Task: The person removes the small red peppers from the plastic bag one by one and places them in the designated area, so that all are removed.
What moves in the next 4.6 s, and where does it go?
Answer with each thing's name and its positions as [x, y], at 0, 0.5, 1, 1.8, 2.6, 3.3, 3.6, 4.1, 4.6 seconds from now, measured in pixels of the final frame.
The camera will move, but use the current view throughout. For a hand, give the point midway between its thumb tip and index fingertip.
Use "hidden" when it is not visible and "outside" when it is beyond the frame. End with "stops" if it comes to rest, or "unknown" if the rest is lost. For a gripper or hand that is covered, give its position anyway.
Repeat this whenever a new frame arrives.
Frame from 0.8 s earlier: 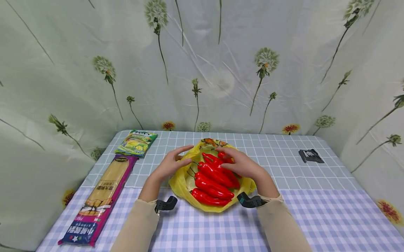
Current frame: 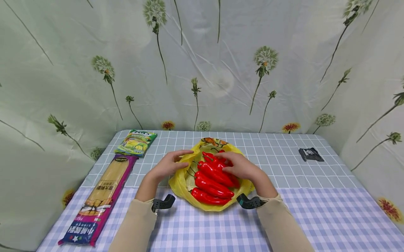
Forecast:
red pepper: [217, 164] [224, 163] [236, 151] [256, 148] [257, 156] stops
left hand: [189, 159] [189, 159] [189, 160] [187, 160] [179, 159] [184, 159] stops
right hand: [216, 165] [218, 158] [232, 142] [255, 141] [257, 150] [257, 149] [253, 144] [239, 141] [219, 154]

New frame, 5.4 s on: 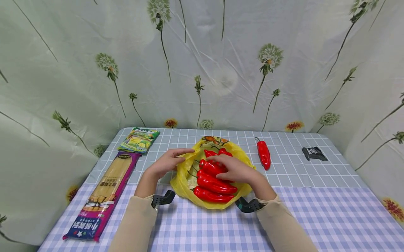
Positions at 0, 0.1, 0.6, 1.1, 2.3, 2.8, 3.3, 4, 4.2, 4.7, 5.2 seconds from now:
red pepper: [213, 169] [213, 168] [217, 161] [235, 149] [271, 145] [274, 151] [275, 155] stops
right hand: [209, 170] [209, 170] [214, 159] [231, 144] [269, 140] [273, 145] [275, 149] [272, 147] [273, 145] [270, 140] [263, 138]

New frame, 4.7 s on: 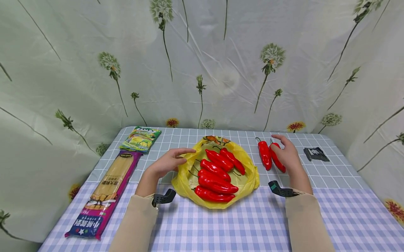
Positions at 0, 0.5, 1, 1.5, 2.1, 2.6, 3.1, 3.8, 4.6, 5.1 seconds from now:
red pepper: [217, 183] [217, 183] [217, 183] [217, 183] [217, 183] [217, 183] [215, 182] [215, 181] [215, 173] [219, 163]
right hand: [272, 141] [265, 138] [254, 139] [236, 144] [215, 169] [211, 181] [209, 184] [209, 183] [212, 170] [216, 161]

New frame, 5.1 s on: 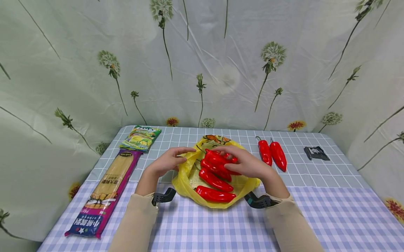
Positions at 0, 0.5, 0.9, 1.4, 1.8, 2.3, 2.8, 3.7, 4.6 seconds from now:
red pepper: [219, 162] [229, 150] [239, 143] [254, 137] [263, 136] [275, 137] [283, 142] [290, 151] [284, 153]
right hand: [216, 160] [226, 149] [237, 141] [255, 133] [264, 131] [276, 131] [285, 136] [293, 149] [285, 152]

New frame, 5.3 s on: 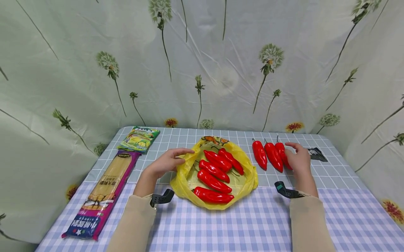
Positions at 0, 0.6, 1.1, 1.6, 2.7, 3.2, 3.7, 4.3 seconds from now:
red pepper: [213, 196] [213, 196] [213, 196] [213, 196] [209, 196] [209, 195] [211, 187] [215, 179]
right hand: [287, 147] [260, 140] [224, 162] [206, 187] [199, 197] [199, 197] [206, 190] [211, 182]

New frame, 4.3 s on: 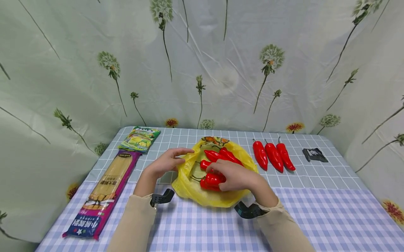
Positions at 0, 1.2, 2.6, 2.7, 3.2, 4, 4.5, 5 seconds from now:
red pepper: [216, 179] [247, 144] [290, 143] [292, 145] [294, 150] stops
right hand: [212, 182] [242, 147] [291, 136] [293, 138] [297, 144] [296, 151] [295, 144] [273, 136]

